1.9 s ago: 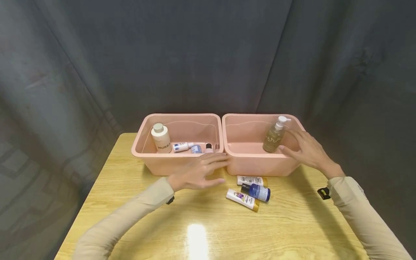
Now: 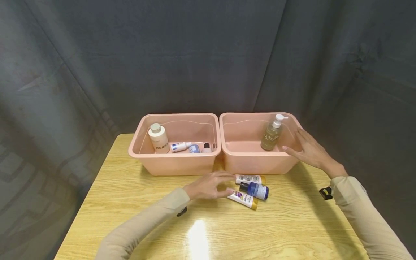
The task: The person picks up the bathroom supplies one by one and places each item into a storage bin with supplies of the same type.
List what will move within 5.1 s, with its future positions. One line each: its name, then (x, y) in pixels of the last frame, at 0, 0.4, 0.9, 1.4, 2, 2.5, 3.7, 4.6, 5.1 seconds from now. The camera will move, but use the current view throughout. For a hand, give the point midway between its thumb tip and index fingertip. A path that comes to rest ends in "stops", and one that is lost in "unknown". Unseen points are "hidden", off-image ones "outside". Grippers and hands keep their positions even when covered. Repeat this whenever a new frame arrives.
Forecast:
left hand: (238, 187) (237, 188) (238, 192) (238, 195) (237, 197) (235, 198) (235, 195) (234, 191) (234, 187)

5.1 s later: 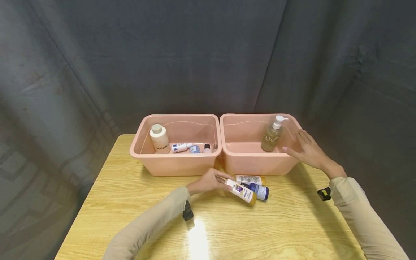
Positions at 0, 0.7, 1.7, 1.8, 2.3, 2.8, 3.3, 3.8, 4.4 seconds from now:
white tube with purple label and gold cap: (240, 191) (244, 184) (247, 176) (249, 175) (250, 165) (250, 154) (249, 144) (249, 135) (248, 131)
left hand: (235, 187) (237, 179) (240, 169) (241, 168) (242, 158) (241, 147) (240, 138) (240, 130) (241, 125)

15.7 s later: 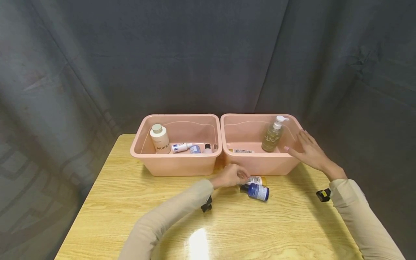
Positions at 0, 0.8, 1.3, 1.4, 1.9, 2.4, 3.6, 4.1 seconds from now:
left hand: (252, 182) (249, 188) (249, 192) (249, 192) (249, 191) (249, 185) (255, 181) (256, 176)

